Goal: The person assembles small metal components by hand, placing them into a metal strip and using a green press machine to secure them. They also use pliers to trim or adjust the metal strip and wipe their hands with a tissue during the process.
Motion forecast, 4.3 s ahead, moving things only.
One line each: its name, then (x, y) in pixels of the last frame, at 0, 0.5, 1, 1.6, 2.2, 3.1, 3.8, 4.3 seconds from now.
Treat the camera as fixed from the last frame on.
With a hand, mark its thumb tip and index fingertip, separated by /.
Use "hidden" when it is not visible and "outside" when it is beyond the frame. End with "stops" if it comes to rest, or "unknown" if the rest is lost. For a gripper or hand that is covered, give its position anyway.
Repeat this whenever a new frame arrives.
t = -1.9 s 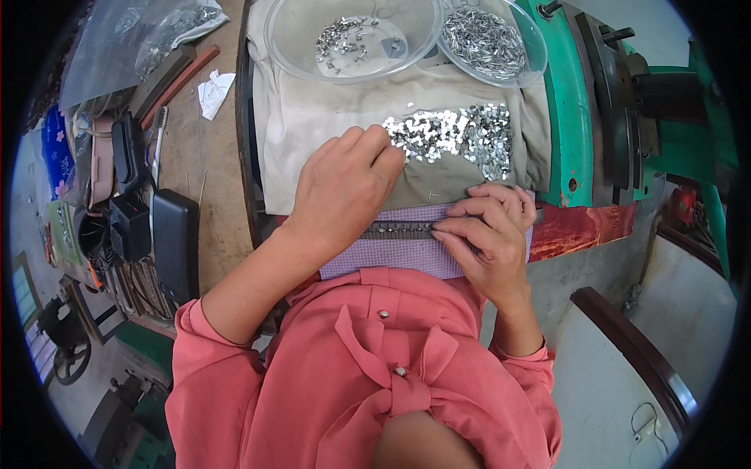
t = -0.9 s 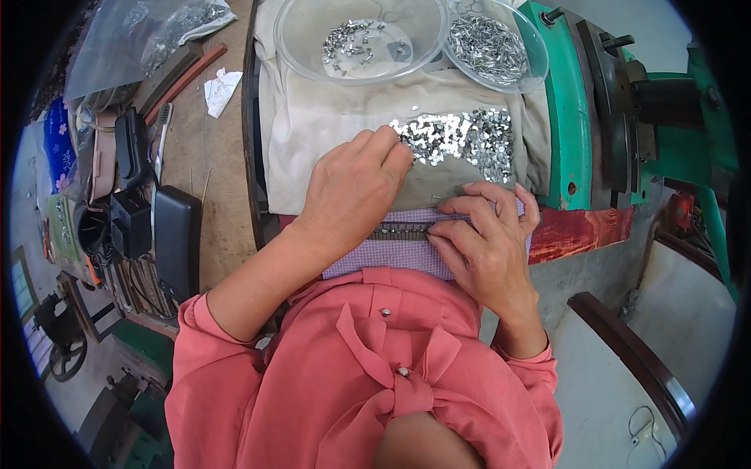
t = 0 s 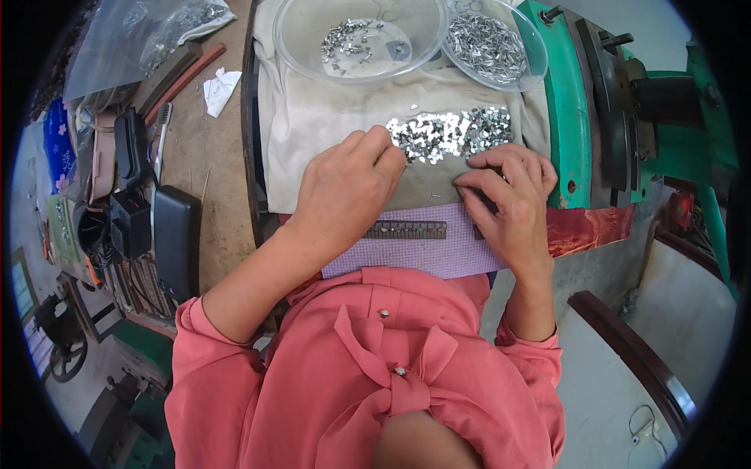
dark slotted metal strip: (404, 230) (404, 230) (434, 230) (424, 230) (424, 229) (436, 230) (441, 232) (428, 234)
left hand: (391, 173)/(388, 164) (391, 202)/(391, 196) (414, 239)/(414, 230) (405, 240)/(407, 226) (405, 243)/(409, 229) (417, 237)/(415, 229) (421, 237)/(425, 229) (418, 244)/(420, 228)
right hand: (468, 190)/(471, 185) (462, 215)/(473, 209) (453, 211)/(460, 203) (442, 235)/(446, 228) (428, 203)/(431, 194) (460, 202)/(466, 198) (454, 242)/(458, 235) (445, 242)/(448, 232)

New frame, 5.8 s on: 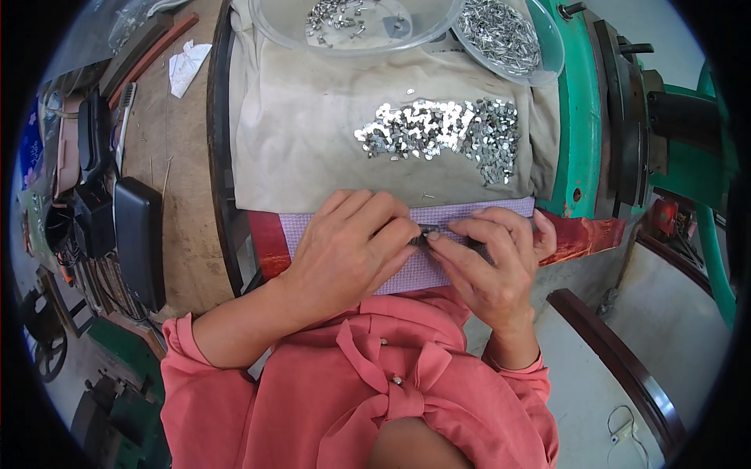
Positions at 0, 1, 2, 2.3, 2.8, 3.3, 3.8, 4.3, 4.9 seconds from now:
dark slotted metal strip: (422, 234) (407, 235) (401, 236) (394, 236) (408, 234) (395, 235) (396, 235) (366, 235) (383, 233)
left hand: (404, 250)/(407, 236) (384, 251)/(388, 225) (372, 249)/(380, 229) (351, 251)/(360, 234) (374, 245)/(377, 233) (357, 252)/(357, 235) (362, 246)/(359, 234) (344, 255)/(340, 230) (341, 241)/(336, 232)
right hand: (441, 252)/(440, 241) (437, 248)/(441, 241) (426, 242)/(431, 238) (431, 247)/(431, 237) (437, 254)/(433, 243) (434, 249)/(438, 232) (429, 252)/(433, 232) (404, 252)/(384, 234) (423, 252)/(425, 225)

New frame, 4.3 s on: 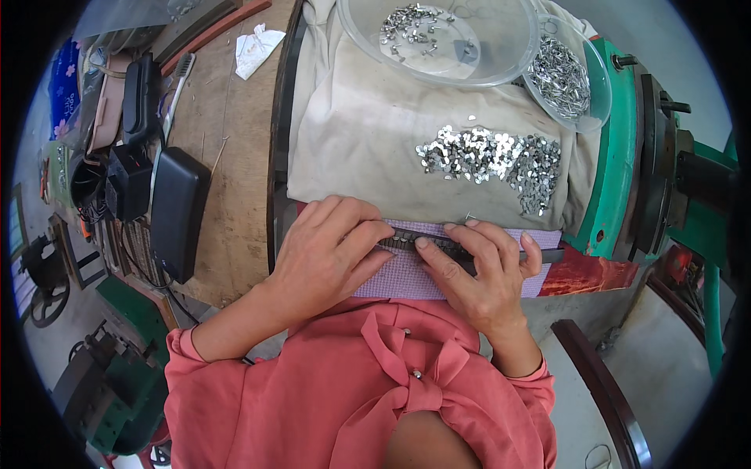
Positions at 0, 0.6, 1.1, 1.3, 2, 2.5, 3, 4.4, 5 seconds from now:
dark slotted metal strip: (407, 242) (422, 242) (425, 243) (426, 243) (425, 244) (457, 236) stops
left hand: (382, 257)/(384, 233) (382, 244)/(380, 235) (382, 251)/(386, 236) (387, 252)/(389, 237) (383, 254)/(390, 230) (408, 248)/(415, 221) (411, 221)/(416, 202) (565, 46)/(563, 29) (570, 54)/(565, 49)
right hand: (438, 263)/(423, 244) (454, 265)/(461, 241) (455, 264)/(464, 240) (454, 264)/(463, 239) (458, 261)/(467, 241) (507, 241)/(519, 220) (550, 79)/(549, 73) (581, 61)/(569, 58) (590, 64)/(573, 57)

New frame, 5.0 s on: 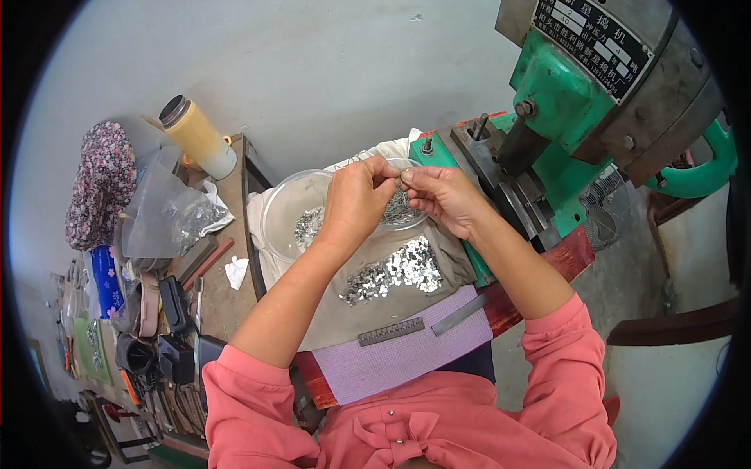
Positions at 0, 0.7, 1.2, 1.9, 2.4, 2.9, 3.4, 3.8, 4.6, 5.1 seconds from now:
dark slotted metal strip: (391, 332) (391, 332) (391, 332) (390, 332) (378, 337) (370, 342) stops
left hand: (390, 181)/(389, 178) (397, 167)/(394, 167) (368, 219)/(371, 196) (358, 353)/(354, 336) (357, 359)/(351, 337) (362, 354)/(355, 335) (361, 353)/(357, 338) stops
right hand: (405, 173)/(398, 177) (405, 166)/(395, 170) (397, 191)/(401, 186) (402, 302)/(404, 296) (383, 318)/(384, 309) (366, 338)/(368, 329) (367, 337)/(367, 327) (368, 337)/(371, 327) stops

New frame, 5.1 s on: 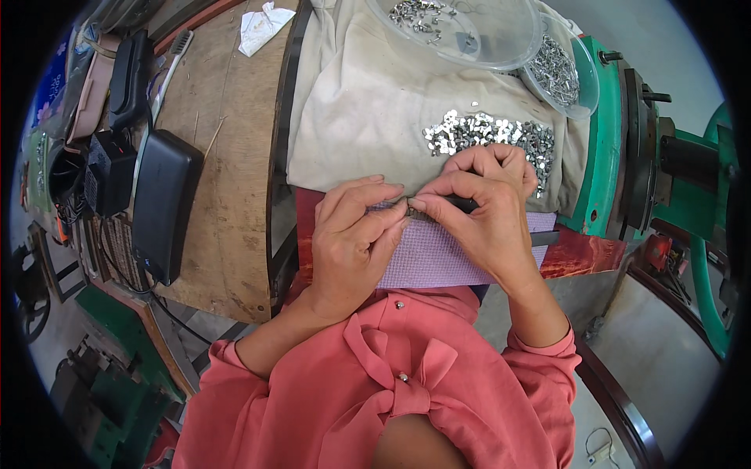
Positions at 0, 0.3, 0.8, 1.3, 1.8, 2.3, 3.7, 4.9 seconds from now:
dark slotted metal strip: (412, 209) (412, 209) (419, 210) (416, 210) (419, 211) (426, 213) (433, 213) (436, 218)
left hand: (395, 223)/(401, 207) (395, 222)/(401, 207) (394, 222)/(400, 206) (392, 223)/(398, 207) (392, 224)/(396, 209) (389, 222)/(394, 208) (387, 221)/(393, 205) (390, 214)/(386, 212)
right hand: (418, 207)/(431, 195) (418, 208)/(430, 195) (437, 214)/(449, 202) (438, 213)/(449, 201) (447, 215)/(458, 203) (466, 220)/(478, 208) (483, 219)/(490, 209) (577, 80)/(581, 77)

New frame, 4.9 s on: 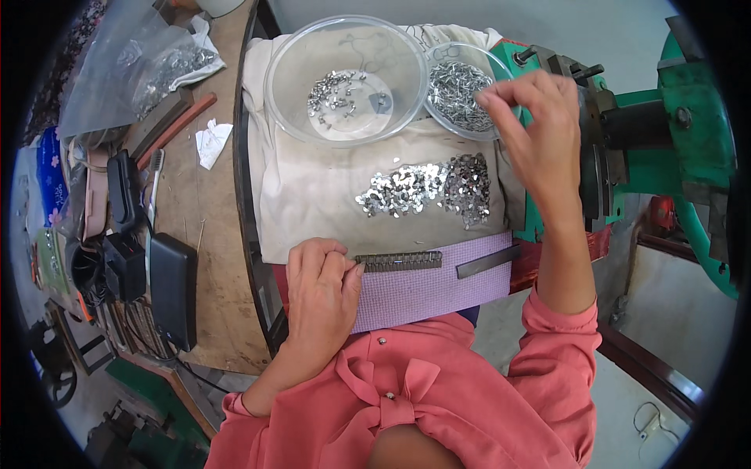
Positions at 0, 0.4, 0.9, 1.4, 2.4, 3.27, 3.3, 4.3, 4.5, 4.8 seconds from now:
dark slotted metal strip: (398, 261) (395, 262) (385, 262) (378, 264) (393, 256) (387, 260) (387, 260) (403, 260) stops
left hand: (352, 269)/(347, 268) (356, 262)/(349, 262) (352, 263)/(349, 259) (341, 272)/(339, 268) (477, 94)/(461, 97) (349, 281)/(342, 262) (351, 282)/(344, 262) (365, 286)/(354, 260) stops
right hand: (487, 98)/(492, 93) (427, 255)/(428, 246) (411, 265)/(413, 258) (411, 258)/(414, 254) (483, 274)/(487, 263) (414, 271)/(415, 265) (413, 271)/(414, 264) (432, 255)/(432, 248) (434, 261)/(432, 254) (423, 268)/(420, 262)

